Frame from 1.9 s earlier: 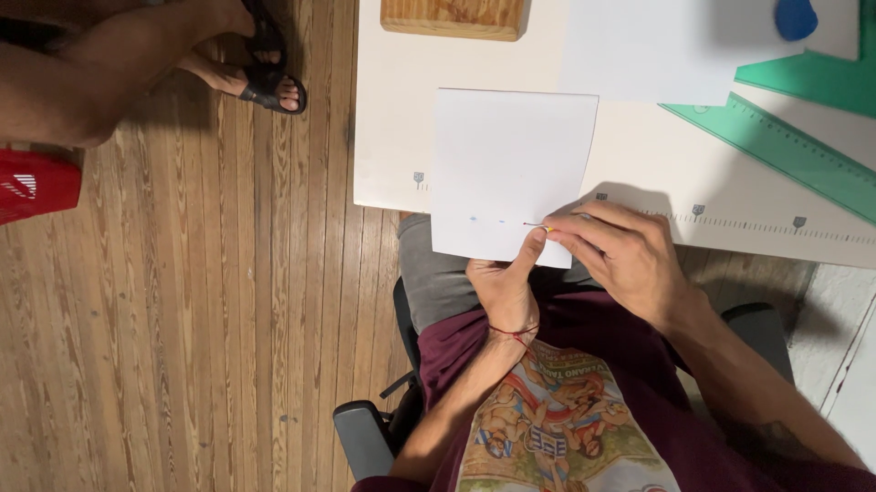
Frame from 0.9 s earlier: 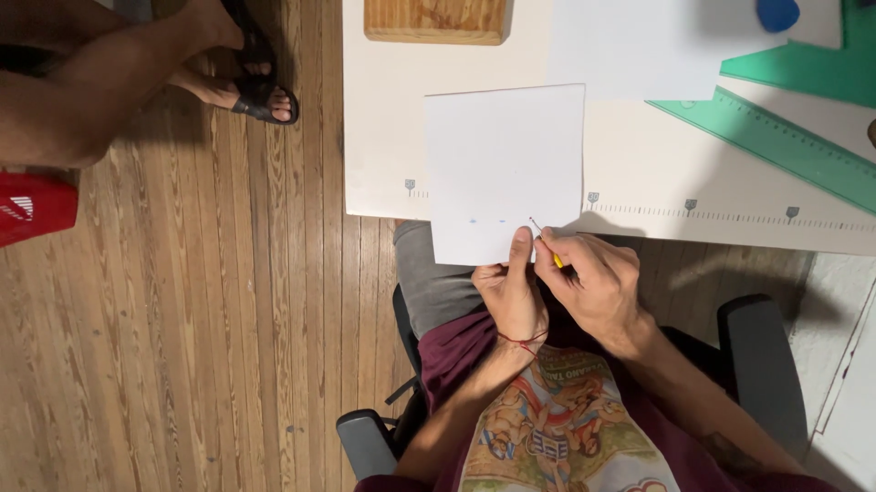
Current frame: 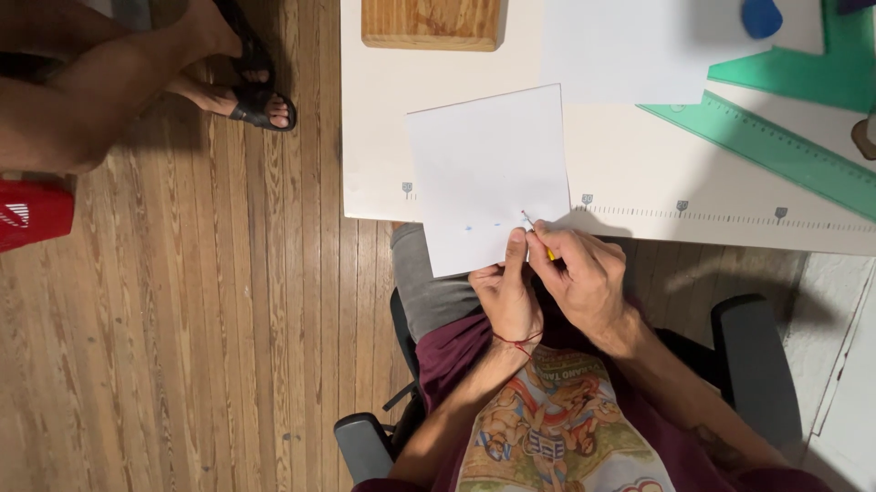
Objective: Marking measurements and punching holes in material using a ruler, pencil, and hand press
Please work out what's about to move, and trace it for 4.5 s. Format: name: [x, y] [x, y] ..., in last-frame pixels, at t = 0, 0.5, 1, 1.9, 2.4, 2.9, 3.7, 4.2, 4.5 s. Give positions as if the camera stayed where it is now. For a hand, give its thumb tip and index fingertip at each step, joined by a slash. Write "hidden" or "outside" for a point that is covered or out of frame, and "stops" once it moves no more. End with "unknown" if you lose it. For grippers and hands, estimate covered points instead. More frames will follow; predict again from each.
white square sheet with marks: [490, 178] [495, 175] [493, 180] [502, 177] [494, 180] [495, 177] [509, 176] [500, 168] [502, 161]
yellow-handled seam ripper: [543, 242] [541, 213] [526, 203] [628, 121] [709, 101] stops
left hand: [519, 236]/[513, 229] [516, 229]/[513, 222] [512, 228]/[511, 220] [513, 236]/[521, 238] [489, 235]/[505, 240] [500, 233]/[497, 244] [497, 232]/[488, 234] [461, 228]/[473, 226] [455, 234]/[466, 214]
right hand: [531, 231]/[537, 238] [546, 206]/[531, 204] [524, 204]/[530, 204] [632, 126]/[617, 116] [525, 262]/[516, 224] [528, 241]/[509, 231] [525, 270]/[517, 232] [479, 261]/[471, 225] [479, 253]/[470, 225]

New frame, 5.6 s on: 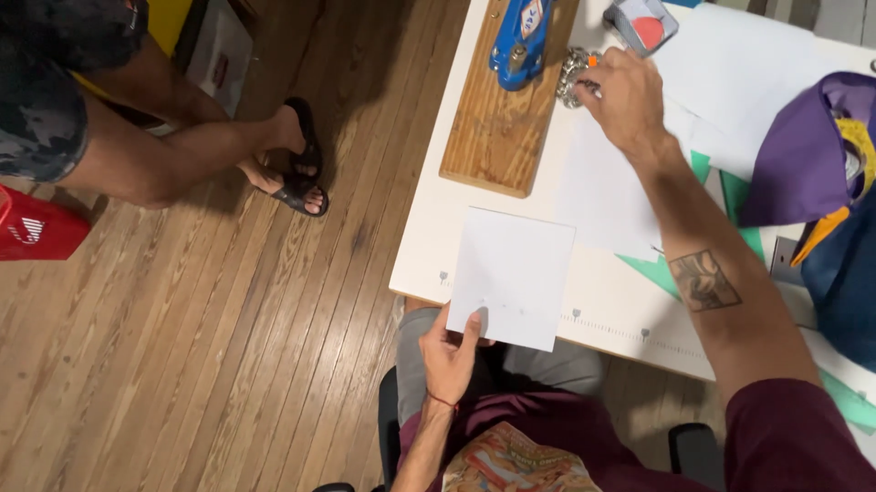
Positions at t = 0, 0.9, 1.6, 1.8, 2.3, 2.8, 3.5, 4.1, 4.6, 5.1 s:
white square sheet with marks: [511, 279] [511, 275] [509, 256] [509, 256] [505, 251] [526, 301] [524, 304] [502, 190] [503, 98] [506, 99]
metal eyelet: hidden hidden [482, 289] [478, 287] [480, 288] [515, 291] [526, 273] [508, 149] [514, 99] [519, 51]
left hand: [476, 315]/[472, 294] [474, 308]/[474, 293] [476, 311]/[466, 292] [476, 310]/[465, 293] [463, 321]/[470, 291] [517, 289]/[497, 264] [518, 282]/[493, 287] [502, 160]/[496, 159] [515, 54]/[503, 57] [507, 57]/[498, 15]
right hand: [572, 87]/[578, 77] [595, 76]/[592, 84] [485, 290]/[482, 290] [482, 288]/[478, 293] [481, 321]/[485, 290] [524, 293]/[518, 285] [534, 275]/[533, 270] [519, 151]/[519, 145] [524, 50]/[531, 62] [527, 52]/[552, 38]

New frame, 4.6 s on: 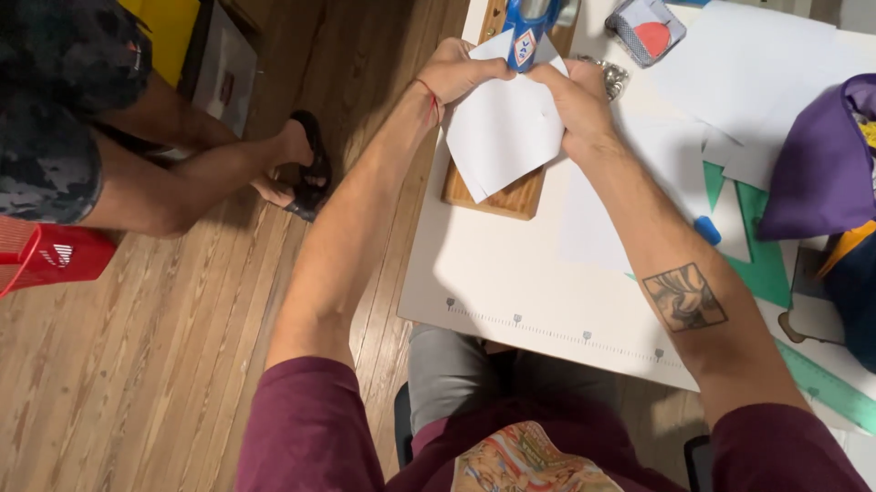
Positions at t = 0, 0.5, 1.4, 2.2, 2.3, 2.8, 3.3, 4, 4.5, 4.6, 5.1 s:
metal eyelet: [513, 122] [517, 71] hidden hidden hidden hidden hidden hidden hidden hidden hidden
thin metal washer ring: hidden hidden hidden [619, 77] [615, 87] [617, 145] [621, 253] [621, 253] [608, 195] [599, 193] [538, 72]
left hand: [511, 78]/[501, 79] [505, 77]/[493, 37] [507, 82]/[490, 76] [511, 80]/[500, 76] stops
right hand: [522, 72]/[530, 82] [525, 72]/[551, 54] [582, 116]/[579, 97] [614, 92]/[627, 70] [620, 90]/[622, 81] [635, 169]/[636, 168] [625, 240]/[654, 260] [618, 242]/[643, 262] [605, 174]/[619, 205] [598, 170]/[611, 203] [551, 69]/[547, 73]

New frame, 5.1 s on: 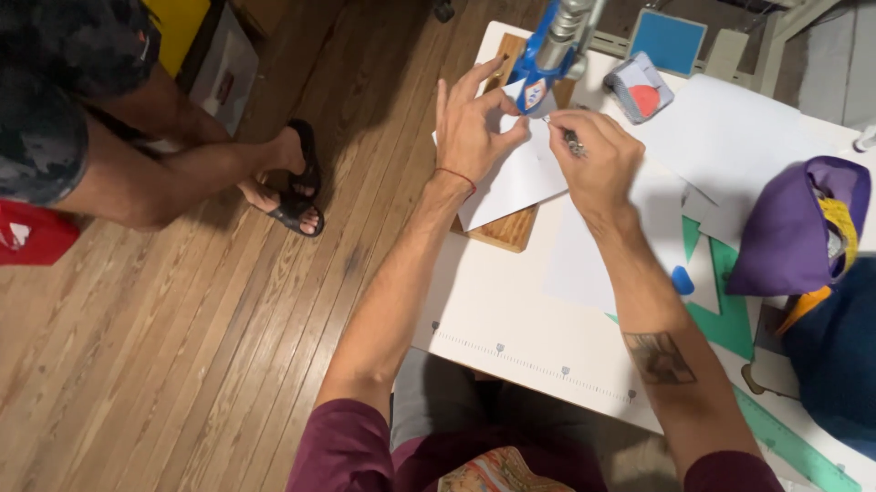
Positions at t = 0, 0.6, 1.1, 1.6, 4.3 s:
white square sheet with marks: [515, 167] [501, 162] [507, 161] [507, 159] [480, 136]
thin metal washer ring: [547, 120] [521, 117] [524, 117] hidden hidden
hand press lever: [593, 22] hidden hidden hidden [573, 41]
left hand: [524, 124]/[514, 120] [520, 114]/[521, 115] [515, 118]/[519, 117] [520, 117]/[517, 120] outside/[601, 36]
right hand: [560, 120]/[556, 123] [528, 116]/[528, 117] [528, 122]/[537, 115] [527, 120]/[536, 116] [712, 40]/[662, 58]

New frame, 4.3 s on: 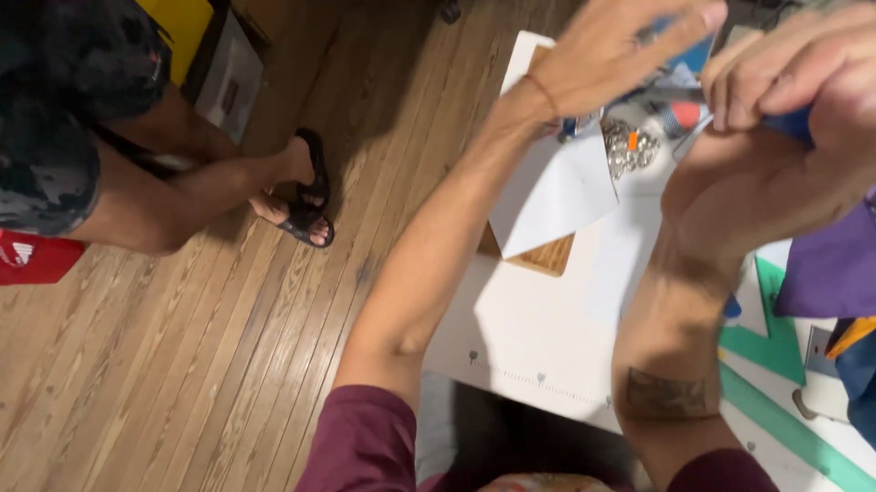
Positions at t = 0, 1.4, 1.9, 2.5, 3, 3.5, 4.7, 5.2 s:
white square sheet with marks: [554, 184] [554, 179] [552, 222] [533, 337] [529, 345] stops
metal eyelet: hidden hidden [551, 197] [506, 368] stops
hand press lever: [698, 98] hidden [665, 16] hidden hidden hidden hidden hidden
left hand: [697, 14]/[670, 67] [552, 117]/[549, 111] [536, 183]/[537, 170] [480, 387]/[495, 375] [379, 373]/[369, 397] [380, 372]/[375, 403] [520, 472]/[510, 460] [554, 462]/[547, 454]

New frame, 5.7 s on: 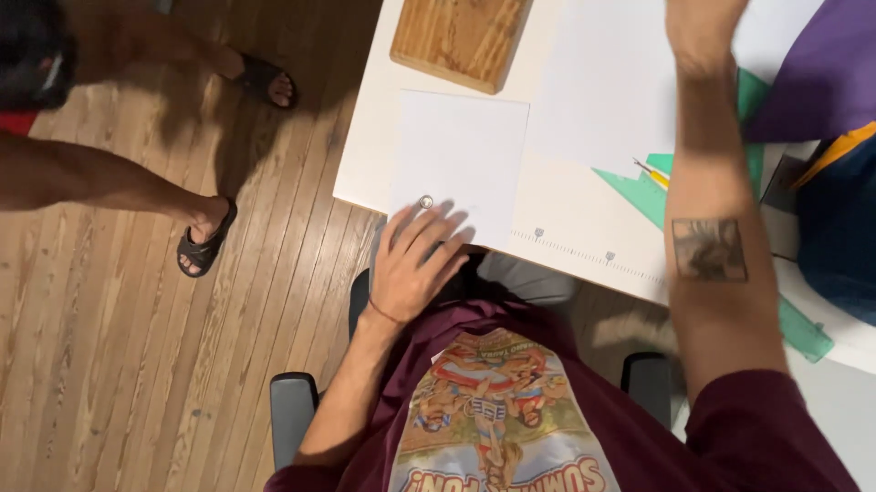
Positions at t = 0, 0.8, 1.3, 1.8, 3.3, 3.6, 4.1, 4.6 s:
white square sheet with marks: [458, 167] [469, 180] [474, 178] [485, 246] [469, 280] [462, 287] [448, 282] [466, 149]
metal eyelet: [426, 202] hidden hidden hidden [428, 296] [424, 301] [408, 291] [424, 146]
metal eyelet: hidden [469, 224] [471, 230] [488, 254] [466, 261] [461, 270] [442, 269] [472, 117]
left hand: [473, 248]/[472, 233] [461, 247]/[467, 232] [464, 240]/[469, 229] [477, 258]/[457, 264] [457, 275]/[446, 271] [442, 302]/[431, 292] [425, 287]/[424, 282] [463, 122]/[464, 119]
right hand: [622, 15]/[615, 29] [479, 223]/[474, 229] [482, 278]/[493, 226] [493, 252]/[511, 248] [476, 256]/[483, 234] [476, 255]/[478, 247] [458, 259]/[466, 251] [480, 119]/[479, 95]

